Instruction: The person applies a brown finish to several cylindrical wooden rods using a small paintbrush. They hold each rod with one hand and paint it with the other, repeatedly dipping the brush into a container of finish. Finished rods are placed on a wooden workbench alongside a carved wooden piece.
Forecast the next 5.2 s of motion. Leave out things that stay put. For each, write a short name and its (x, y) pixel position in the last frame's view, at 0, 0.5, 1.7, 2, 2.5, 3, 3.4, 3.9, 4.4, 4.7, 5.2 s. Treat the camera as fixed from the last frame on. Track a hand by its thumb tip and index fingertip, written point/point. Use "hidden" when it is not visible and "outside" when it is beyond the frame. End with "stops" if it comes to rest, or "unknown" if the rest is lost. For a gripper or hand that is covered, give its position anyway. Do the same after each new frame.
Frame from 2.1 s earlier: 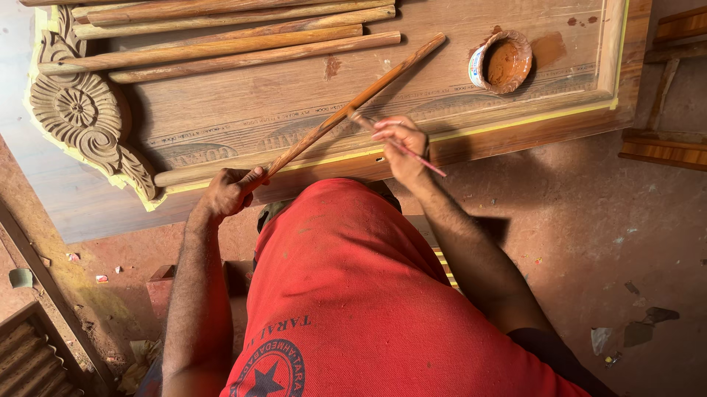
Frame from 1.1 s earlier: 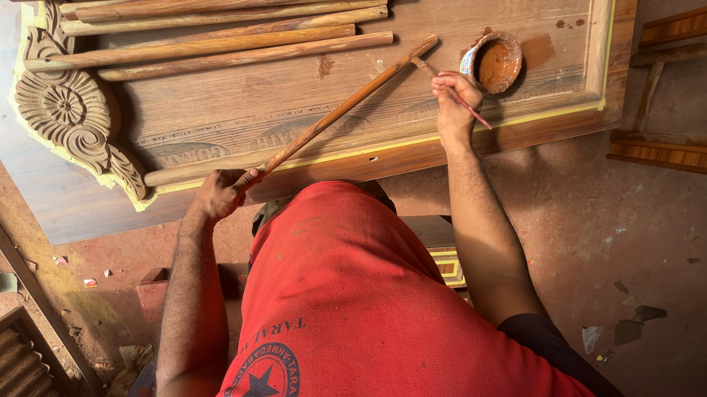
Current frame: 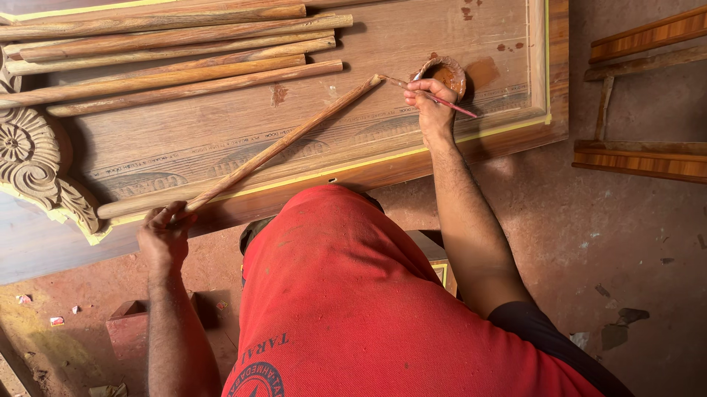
small red-handled paintbrush: (429, 96) (413, 95) (409, 103) (421, 104) (469, 110) (524, 124) (471, 118) (469, 133) (464, 150) (456, 135) (490, 131)
reddish-brown wooden rod: (277, 148) (277, 152) (278, 152) (277, 151) (249, 149) (241, 143) (250, 144) (245, 140) (250, 141) (53, 213) (174, 161)
left hand: (191, 217)/(182, 206) (191, 220)/(181, 211) (196, 223)/(186, 208) (195, 221)/(182, 208) (148, 206)/(131, 201) (114, 207)/(104, 192) (133, 202)/(111, 187) (132, 188)/(114, 178) (130, 148)/(118, 129) (95, 229)/(9, 191) (328, 152)/(324, 147)
right hand: (416, 92)/(411, 88) (399, 94)/(393, 94) (401, 101)/(398, 98) (410, 95)/(405, 92) (459, 109)/(455, 104) (510, 118)/(511, 110) (465, 111)/(465, 104) (464, 128)/(463, 118) (452, 131)/(450, 128) (448, 118)/(443, 118) (478, 113)/(473, 111)

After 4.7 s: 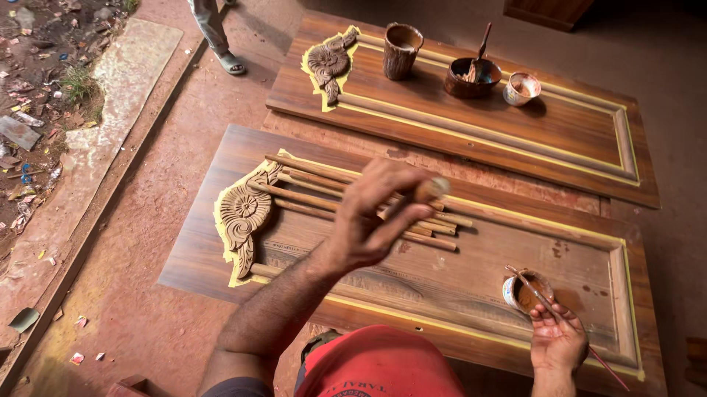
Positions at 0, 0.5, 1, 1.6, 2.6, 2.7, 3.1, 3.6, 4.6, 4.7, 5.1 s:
small red-handled paintbrush: (566, 325) (602, 334) (560, 328) (538, 300) (496, 295) (486, 293) (467, 288) (452, 291) (453, 291) (451, 289) (490, 287)
reddish-brown wooden rod: (420, 198) (347, 236) (302, 259) (386, 252) (344, 268) (342, 273) (341, 276) stops
left hand: (420, 214)/(422, 183) (451, 283)/(448, 279) (419, 269)/(418, 265) (371, 239)/(377, 224) (355, 270)/(355, 262) (354, 273)/(351, 269) stops
right hand: (560, 308)/(556, 305) (591, 314)/(587, 310) (562, 312)/(561, 305) (561, 297)/(563, 294) (487, 290)/(484, 283) (477, 287)/(474, 281) (459, 289)/(456, 281) (443, 290)/(438, 283) (445, 287)/(440, 284) (444, 289)/(439, 284) (480, 281)/(473, 274)

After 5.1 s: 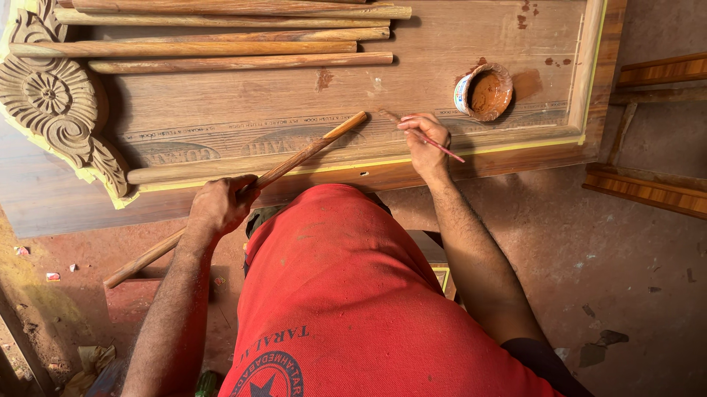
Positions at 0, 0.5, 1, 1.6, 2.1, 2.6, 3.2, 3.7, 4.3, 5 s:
small red-handled paintbrush: (422, 136) (505, 116) (547, 142) (428, 146) (418, 140) (411, 137) (387, 158) (398, 147) (386, 157) (394, 152)
reddish-brown wooden rod: (237, 198) (233, 195) (229, 194) (244, 192) (244, 191) (240, 194) (241, 192) (241, 190) (244, 190) (250, 192)
right hand: (410, 131)/(401, 128) (495, 103)/(493, 100) (532, 132)/(535, 127) (415, 140)/(412, 135) (405, 133)/(400, 131) (397, 134)/(394, 132) (378, 160)/(369, 159) (385, 143)/(381, 140) (374, 148)/(371, 148) (382, 142)/(378, 140)

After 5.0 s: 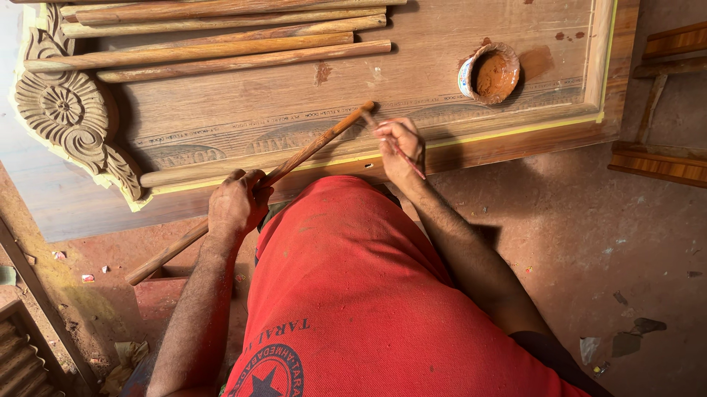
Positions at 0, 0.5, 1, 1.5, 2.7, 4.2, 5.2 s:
small red-handled paintbrush: (394, 146) (409, 123) (411, 148) (443, 138) (448, 165) (548, 125) (580, 116)
reddish-brown wooden rod: (252, 192) (254, 191) (261, 191) (225, 171) (152, 153) stops
golden wooden rod: (189, 52) (189, 52) (189, 52) (189, 52) (230, 79) (297, 171) (304, 103)
left hand: (269, 189)/(264, 178) (268, 190)/(263, 179) (271, 182)/(265, 182) (248, 161)/(250, 151) (183, 85)/(178, 54) (281, 193)/(270, 188) (278, 114)/(316, 121)
right hand: (382, 136)/(377, 134) (400, 118)/(398, 115) (399, 143)/(393, 141) (427, 129)/(425, 123) (424, 123)/(422, 117) (531, 117)/(534, 113) (576, 109)/(581, 104)

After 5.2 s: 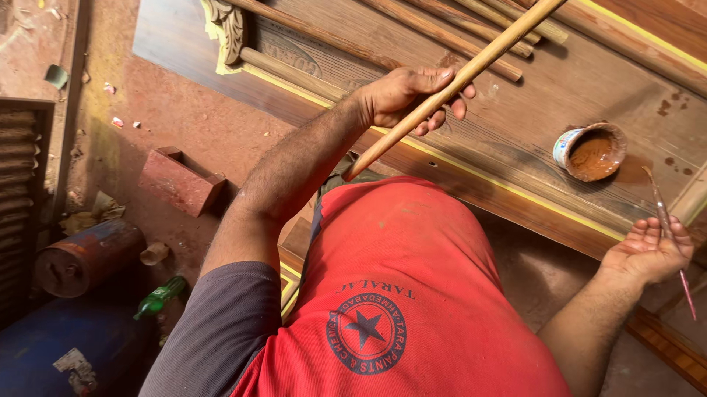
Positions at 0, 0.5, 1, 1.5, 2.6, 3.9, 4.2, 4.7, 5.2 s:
small red-handled paintbrush: (669, 237) (659, 229) (603, 239) (585, 207) (587, 201) (603, 212) (582, 217) (598, 221) (578, 224)
golden wooden rod: (470, 72) (487, 68) (430, 18) (345, 92) (338, 118) (360, 102) (354, 99) (355, 87) (355, 87)
left hand: (445, 67)/(466, 94) (500, 70)/(500, 63) (452, 37)/(432, 13) (411, 89)/(396, 72) (416, 119)/(405, 104) (411, 105)/(397, 88) (407, 97)/(394, 81) (399, 87)/(386, 72) (396, 84)/(382, 71)
right hand: (669, 229)/(677, 227) (663, 217)/(666, 217) (591, 229)/(600, 225) (581, 194)/(575, 182) (575, 185)/(569, 170) (596, 192)/(582, 175) (581, 187)/(574, 175) (588, 206)/(584, 183) (569, 198)/(567, 180)

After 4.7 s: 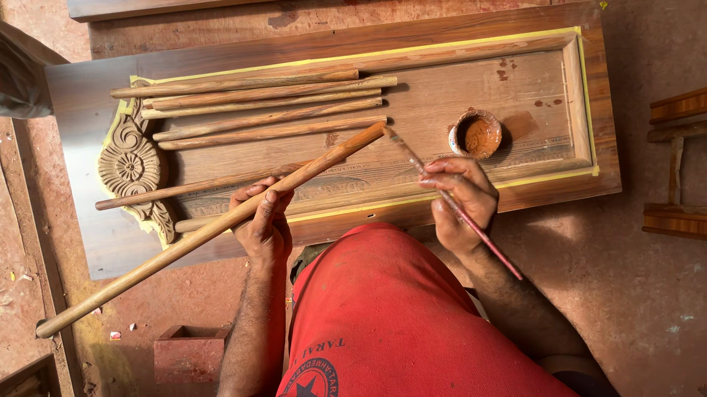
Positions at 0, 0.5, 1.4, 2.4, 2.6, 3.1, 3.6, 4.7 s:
small red-handled paintbrush: (452, 202) (442, 212) (491, 184) (493, 185) (493, 186) (495, 209) (474, 225) (497, 162)
golden wooden rod: (219, 225) (221, 224) (205, 208) (225, 205) (228, 204) (237, 199) stops
pale yellowish wooden rod: (271, 92) (271, 92) (271, 92) (271, 92) (271, 92) (271, 92) (254, 82) (331, 174)
left hand: (270, 195)/(256, 190) (268, 193)/(255, 190) (214, 176)/(236, 180) unknown
right hand: (434, 197)/(427, 181) (422, 198)/(412, 188) (473, 177)/(458, 163) (439, 119)/(435, 115) (468, 174)/(463, 171) (475, 198)/(467, 185) (458, 211)/(451, 196) (480, 152)/(478, 148)

